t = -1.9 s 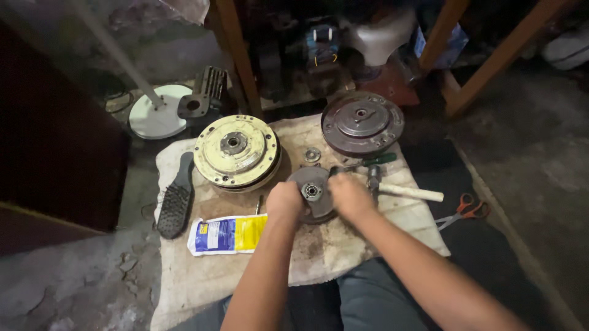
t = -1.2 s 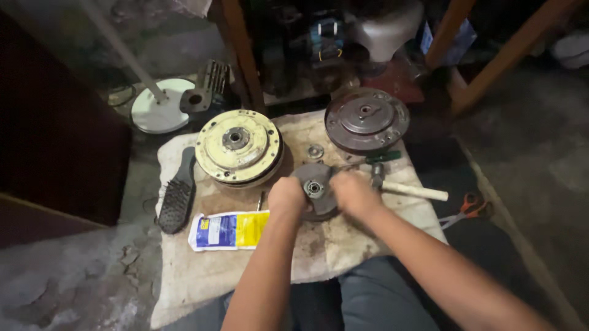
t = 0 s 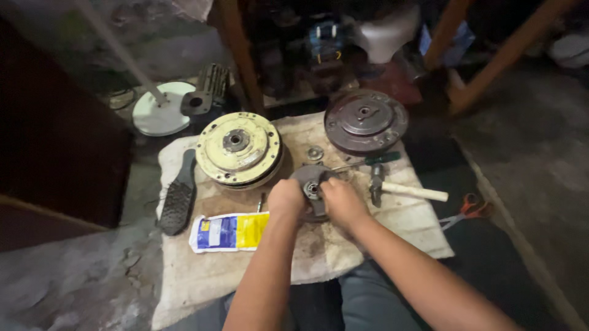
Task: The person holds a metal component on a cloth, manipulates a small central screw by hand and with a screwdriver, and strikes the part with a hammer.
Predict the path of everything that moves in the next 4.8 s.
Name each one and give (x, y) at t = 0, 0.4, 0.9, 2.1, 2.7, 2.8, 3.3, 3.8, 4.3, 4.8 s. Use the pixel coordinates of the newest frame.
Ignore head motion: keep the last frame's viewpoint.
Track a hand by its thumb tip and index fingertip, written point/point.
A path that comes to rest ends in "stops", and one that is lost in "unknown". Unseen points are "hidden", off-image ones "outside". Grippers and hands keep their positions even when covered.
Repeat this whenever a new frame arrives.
dark piece of sandpaper: (325, 177) (315, 187) (326, 170) (321, 170) (323, 168) (327, 175) (318, 167) (326, 184) (330, 190) (324, 174)
left hand: (305, 206)/(298, 198) (299, 193)/(299, 192) (304, 208)/(297, 197) (300, 195)/(306, 168) (304, 207)/(298, 193) (302, 201)/(300, 196) (302, 198)/(301, 198) (302, 197)/(301, 196) (302, 197)/(301, 198) (304, 187)/(303, 191)
right hand: (322, 193)/(324, 194) (326, 202)/(323, 198) (333, 186)/(333, 185) (313, 208)/(320, 171) (316, 195)/(323, 160) (324, 214)/(326, 175) (312, 198)/(317, 164) (322, 226)/(326, 182) (333, 233)/(328, 191) (318, 212)/(323, 174)

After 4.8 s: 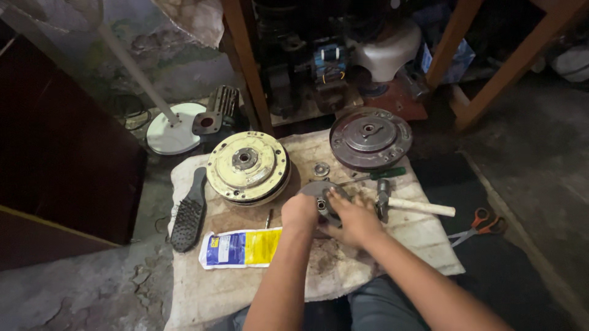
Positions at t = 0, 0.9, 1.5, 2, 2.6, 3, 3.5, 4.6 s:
dark piece of sandpaper: (330, 194) (340, 205) (338, 204) (338, 208) (336, 211) (323, 188) (327, 191) (316, 186)
left hand: (311, 207)/(310, 211) (309, 211)/(308, 212) (311, 214)/(311, 216) (314, 225)/(310, 214) (313, 221)/(309, 213) (314, 217)/(312, 214) (314, 229)/(288, 185) (305, 219)/(291, 186)
right hand: (326, 232)/(329, 194) (344, 222)/(340, 206) (337, 220)/(334, 212) (339, 222)/(337, 218) (336, 218)/(338, 213) (325, 191)/(323, 185) (329, 197)/(322, 190) (321, 207)/(312, 190)

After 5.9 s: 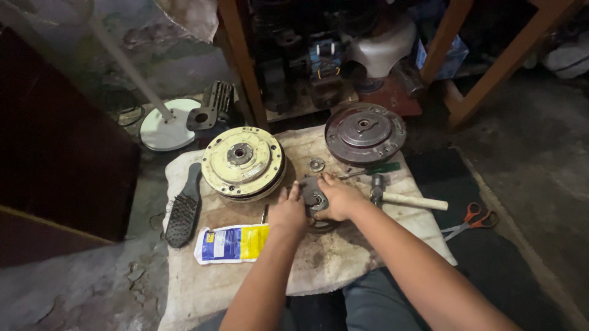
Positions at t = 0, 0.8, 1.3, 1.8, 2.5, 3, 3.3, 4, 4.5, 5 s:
small grey metal rotor disc: (316, 201) (319, 196) (315, 199) (312, 199) (310, 199) (303, 203) (307, 191) (313, 183) (306, 196) (305, 198)
thin metal punch: (265, 213) (265, 213) (265, 213) (265, 213) (265, 213) (265, 213) (265, 213) hidden hidden (279, 176)
dark piece of sandpaper: (306, 186) (306, 195) (303, 198) (288, 194) (275, 198) (275, 198) (275, 198) (275, 198) hidden hidden
left hand: (308, 220)/(303, 195) (302, 244)/(304, 197) (302, 253)/(301, 199) (287, 229)/(282, 206) (287, 249)/(278, 224) (285, 255)/(281, 229) (284, 253)/(280, 232) (279, 214)/(264, 204) (260, 206)/(261, 205) (281, 192)/(276, 177)
right hand: (318, 219)/(321, 176) (319, 214)/(324, 173) (317, 217)/(321, 176) (316, 215)/(321, 174) (314, 215)/(310, 171) (307, 235)/(304, 179) (314, 216)/(313, 171) (318, 205)/(317, 164) (312, 234)/(306, 166) (311, 236)/(307, 168)

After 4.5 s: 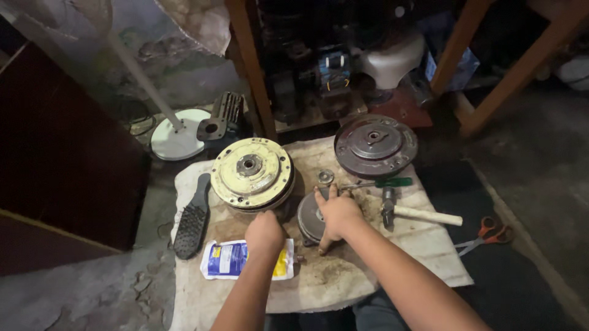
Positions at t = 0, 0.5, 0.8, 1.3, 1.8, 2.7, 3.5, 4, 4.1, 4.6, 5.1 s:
small grey metal rotor disc: (318, 215) (318, 218) (318, 220) (324, 217) (334, 218) stops
hammer with pale handle: (414, 213) (414, 213) (414, 213) (414, 213) (418, 217) (384, 194) (366, 138) (386, 110) (364, 165) (372, 117) (346, 197)
thin metal punch: hidden (293, 196) (311, 201) (322, 199) (318, 199) (324, 200) (322, 200) stops
left hand: (272, 224)/(272, 222) (293, 211)/(289, 196) (309, 195)/(306, 187) (322, 199)/(323, 193) (313, 203)/(318, 189) (318, 211)/(324, 192) (318, 213)/(324, 196) (323, 205)/(324, 196) (317, 213)/(323, 194) (322, 209)/(324, 197) (325, 207)/(325, 199)
right hand: (325, 254)/(318, 184) (323, 256)/(319, 186) (322, 255)/(326, 188) (322, 256)/(322, 193) (355, 226)/(347, 206) (386, 199)/(388, 194) (361, 154)/(360, 154) (377, 141)/(376, 140) (356, 178)/(363, 171) (376, 139)/(374, 148) (344, 202)/(349, 195)

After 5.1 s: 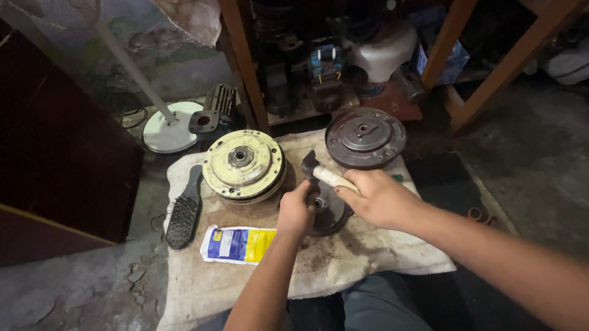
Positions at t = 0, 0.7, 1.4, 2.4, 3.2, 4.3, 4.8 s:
hammer with pale handle: (329, 177) (342, 162) (327, 182) (330, 126) (381, 96) (393, 120) (370, 130)
right hand: (332, 188)/(337, 181) (354, 180)/(361, 187) (332, 190)/(344, 190) (348, 149)/(356, 161) (392, 138)/(383, 147) (378, 147)/(371, 154) (367, 154)/(362, 165)

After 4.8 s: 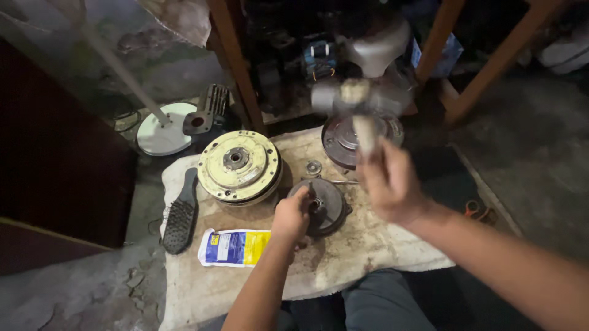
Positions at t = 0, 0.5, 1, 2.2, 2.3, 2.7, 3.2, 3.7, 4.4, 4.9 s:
hammer with pale handle: (364, 130) (360, 111) (327, 190) (373, 187) (372, 196) (368, 195) (383, 203) stops
thin metal punch: (311, 193) (313, 196) (309, 200) (273, 186) (275, 192) (285, 197) (282, 202) (280, 204) hidden hidden
left hand: (306, 202)/(311, 194) (308, 202)/(312, 191) (317, 202)/(313, 197) (282, 198)/(275, 195) (280, 211)/(270, 199) (277, 209)/(277, 202) (275, 210)/(274, 205) (273, 212)/(271, 201) (280, 207)/(282, 198) (290, 208)/(290, 198)
right hand: (363, 154)/(358, 165) (365, 145)/(358, 152) (336, 204)/(346, 210) (387, 199)/(393, 189) (388, 200)/(388, 194) (366, 208)/(359, 197) (294, 248)/(290, 240) (318, 232)/(318, 193) stops

